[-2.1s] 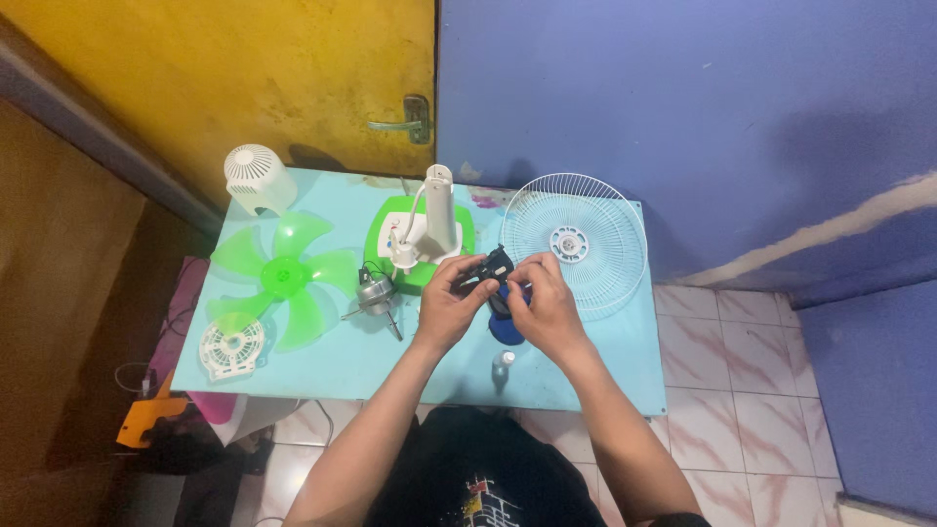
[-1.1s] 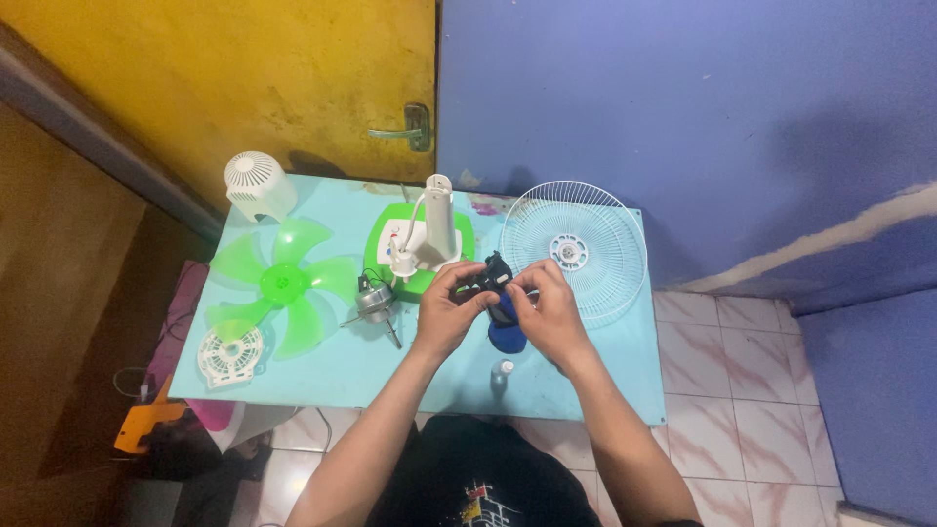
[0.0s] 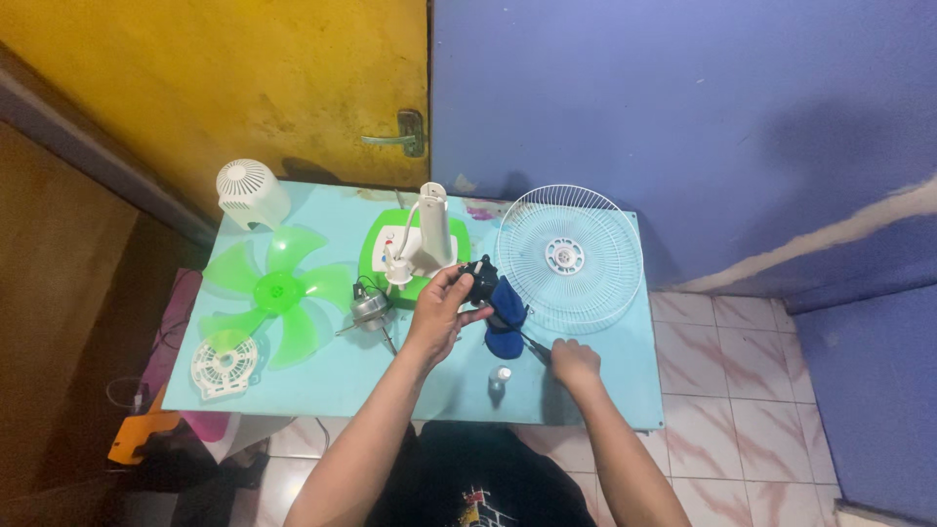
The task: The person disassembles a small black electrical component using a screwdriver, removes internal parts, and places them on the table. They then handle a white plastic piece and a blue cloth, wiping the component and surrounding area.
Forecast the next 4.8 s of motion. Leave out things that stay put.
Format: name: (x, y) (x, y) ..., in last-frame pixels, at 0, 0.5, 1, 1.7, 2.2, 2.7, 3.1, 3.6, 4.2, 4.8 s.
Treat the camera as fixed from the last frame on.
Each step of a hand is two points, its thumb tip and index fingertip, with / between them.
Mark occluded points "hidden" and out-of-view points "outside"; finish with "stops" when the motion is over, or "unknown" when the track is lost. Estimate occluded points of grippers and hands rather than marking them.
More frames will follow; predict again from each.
black plastic gearbox housing: (477, 283) (475, 279) (465, 280) (464, 282) (464, 285) (465, 294) (466, 297) (467, 299) (466, 297) (455, 291)
red-handled screwdriver: (537, 350) (546, 334) (605, 273) (596, 270) (592, 265) (572, 253) (571, 253) (577, 251) (585, 258) (561, 317)
left hand: (467, 278)/(476, 270) (472, 284)/(476, 271) (471, 291)/(464, 266) (472, 297)/(464, 269) (476, 302)/(469, 272) (473, 304)/(470, 281) (472, 306)/(470, 283) (472, 305)/(471, 286) (472, 304)/(469, 285) (452, 293)/(451, 280)
right hand: (559, 359)/(561, 352) (558, 346)/(566, 334) (655, 262)/(668, 234) (647, 253)/(659, 226) (638, 250)/(673, 218) (624, 227)/(657, 202) (620, 220)/(649, 198) (622, 224)/(646, 196) (626, 231)/(648, 206) (587, 321)/(599, 316)

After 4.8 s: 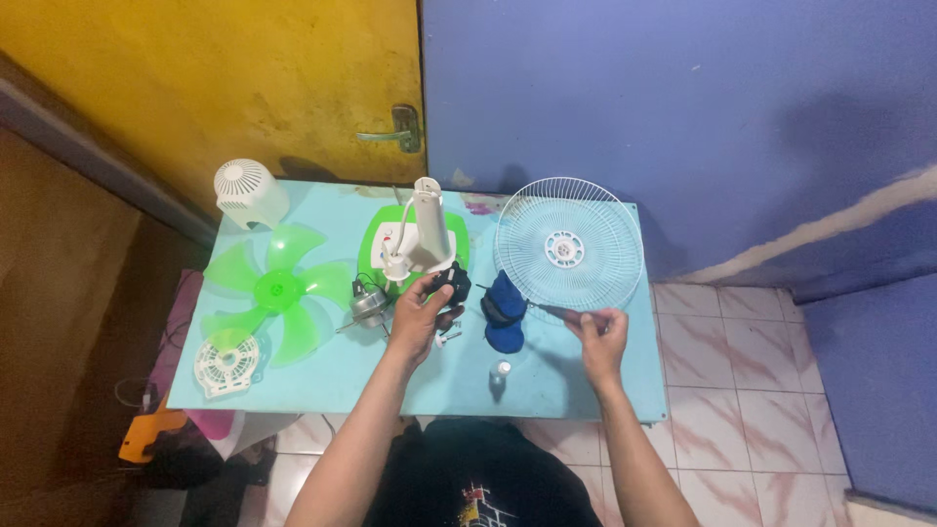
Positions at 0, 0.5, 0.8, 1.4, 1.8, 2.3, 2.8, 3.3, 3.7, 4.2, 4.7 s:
black plastic gearbox housing: (451, 287) (461, 278) (468, 282) (463, 283) (446, 306) (454, 310) (460, 304) (455, 308) (442, 306) (455, 305) (458, 295)
red-handled screwdriver: (556, 312) (536, 344) stops
left hand: (448, 289)/(447, 276) (460, 289)/(454, 271) (475, 296)/(464, 272) (474, 299)/(463, 273) (451, 315)/(443, 293) (454, 321)/(448, 301) (474, 316)/(466, 289) (472, 319)/(466, 293) (450, 315)/(437, 294) (453, 317)/(447, 296) (461, 312)/(455, 285)
right hand: (585, 315)/(598, 310) (551, 358)/(560, 351) (527, 326)/(531, 320) (485, 296)/(486, 291) (486, 332)/(487, 329) (490, 340)/(487, 337) (480, 299)/(477, 290) (470, 303)/(474, 299) (486, 314)/(486, 311) (491, 343)/(487, 343) (474, 303)/(472, 293)

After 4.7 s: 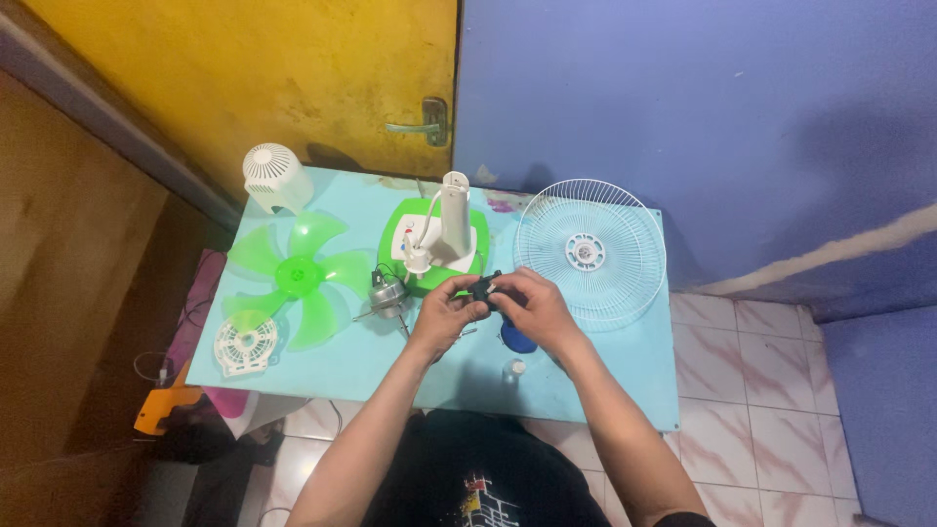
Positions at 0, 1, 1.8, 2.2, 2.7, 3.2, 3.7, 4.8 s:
black plastic gearbox housing: (483, 290) (518, 294) (524, 287) (524, 287) (526, 298) (525, 292) (516, 283) (477, 277)
red-handled screwdriver: (560, 346) (560, 346) (560, 346) (560, 346) (560, 346) (560, 346) (558, 340) (582, 282)
black gearbox cover with white gear shaft: hidden (596, 280) (599, 297) (587, 323) (583, 333) (588, 330) (593, 342) (593, 342)
left hand: (484, 308)/(479, 280) (502, 316)/(501, 278) (502, 299)/(513, 267) (505, 296)/(511, 270) (514, 310)/(512, 286) (510, 300)/(509, 282) (505, 296)/(504, 267) (476, 295)/(470, 261)
right hand: (499, 299)/(498, 289) (618, 281)/(608, 275) (615, 303)/(602, 296) (595, 333)/(594, 329) (586, 340)/(585, 335) (599, 338)/(598, 329) (553, 370)/(557, 355) (627, 290)/(643, 267)

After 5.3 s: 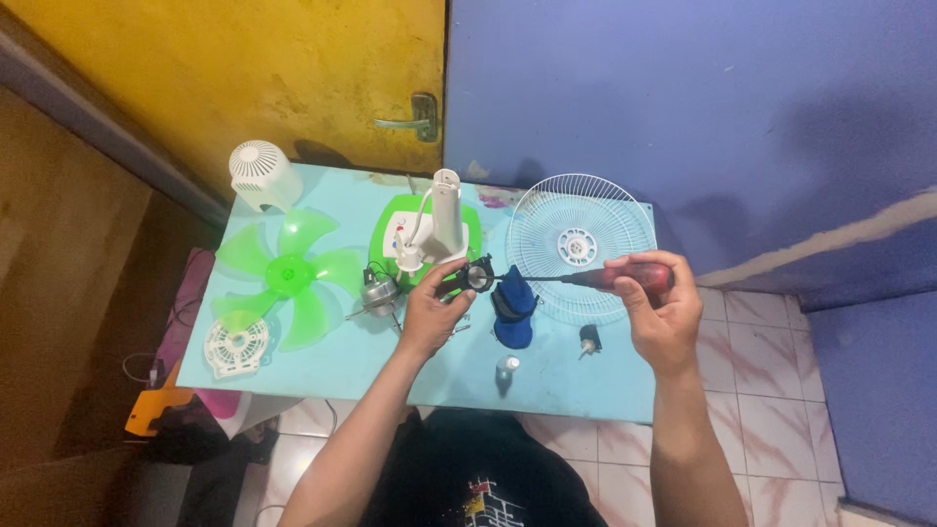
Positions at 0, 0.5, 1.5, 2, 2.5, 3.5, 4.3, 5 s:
black plastic gearbox housing: (474, 275) (473, 279) (456, 291) (458, 292) (459, 291) (459, 303) stops
red-handled screwdriver: (581, 278) (574, 264) (535, 271) (537, 273) (539, 262) (520, 265) (533, 275) (532, 262)
left hand: (472, 296)/(467, 262) (470, 297)/(468, 263) (437, 270)/(456, 264) (443, 272)/(464, 269) (442, 270)/(462, 269) (441, 284)/(460, 279) stops
right hand: (621, 281)/(633, 259) (605, 266)/(648, 233) (554, 285)/(596, 248) (557, 292)/(578, 255) (555, 277)/(589, 230) (542, 265)/(559, 235) (548, 262)/(575, 239) (558, 258)/(573, 231)

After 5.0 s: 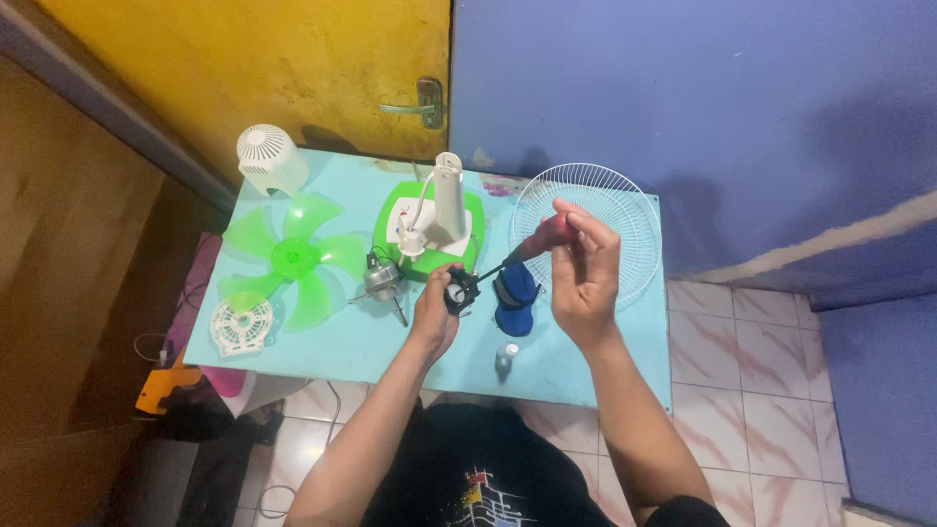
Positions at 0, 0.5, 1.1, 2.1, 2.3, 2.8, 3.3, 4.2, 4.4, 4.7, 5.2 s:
black plastic gearbox housing: (460, 290) (460, 288) (462, 283) (466, 279) (472, 280) (478, 278) (479, 275) (466, 273) (465, 274) (475, 276) (476, 276)
red-handled screwdriver: (526, 250) (526, 255) (538, 247) (524, 311) (523, 313) (515, 319) stops
left hand: (443, 275)/(459, 265) (443, 277)/(458, 265) (447, 272)/(460, 260) (450, 267)/(465, 252) (456, 269)/(471, 253) (464, 269)/(481, 256) (474, 273)/(489, 259) (448, 258)/(468, 243) (445, 259)/(467, 244) (453, 265)/(475, 250) (470, 275)/(489, 256)
right hand: (555, 248)/(570, 221) (547, 247)/(579, 226) (566, 248)/(612, 222) (526, 334)/(538, 330) (525, 341)/(532, 331) (492, 295)/(492, 285) (488, 292)/(490, 284) (512, 282)/(511, 271) (514, 285)/(517, 274) (506, 290)/(510, 283) (486, 295)/(489, 292)

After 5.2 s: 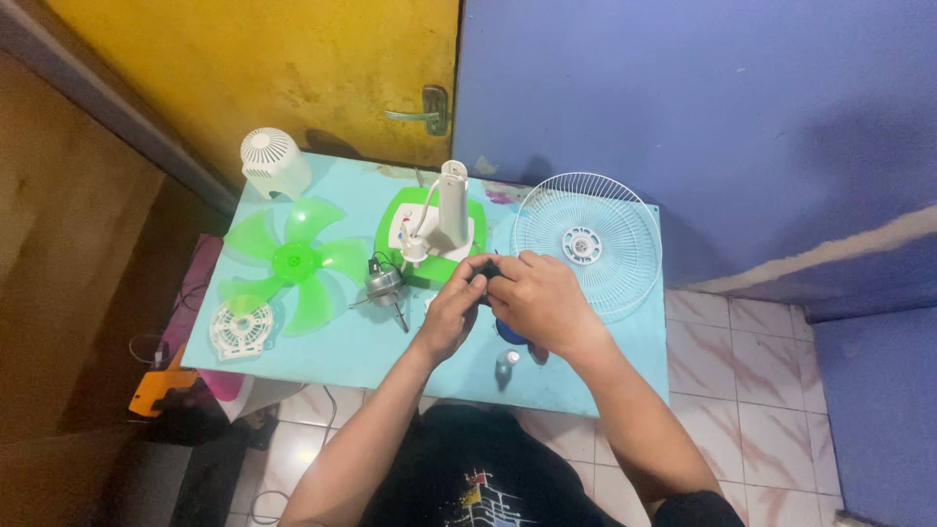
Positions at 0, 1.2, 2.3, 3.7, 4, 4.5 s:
black plastic gearbox housing: (486, 278) (491, 277) (472, 272) (469, 264) (472, 272) (477, 270)
red-handled screwdriver: (533, 331) (533, 331) (525, 316) (626, 260) (633, 255) (605, 249)
left hand: (480, 277)/(498, 259) (474, 270)/(498, 253) (470, 280)/(472, 247) (451, 255)/(465, 236) (458, 265)/(471, 239) (468, 274)/(481, 246)
right hand: (497, 297)/(499, 294) (505, 294)/(494, 291) (534, 343)/(541, 322) (714, 251)/(715, 235) (729, 254)/(728, 230) (674, 238)/(689, 211)

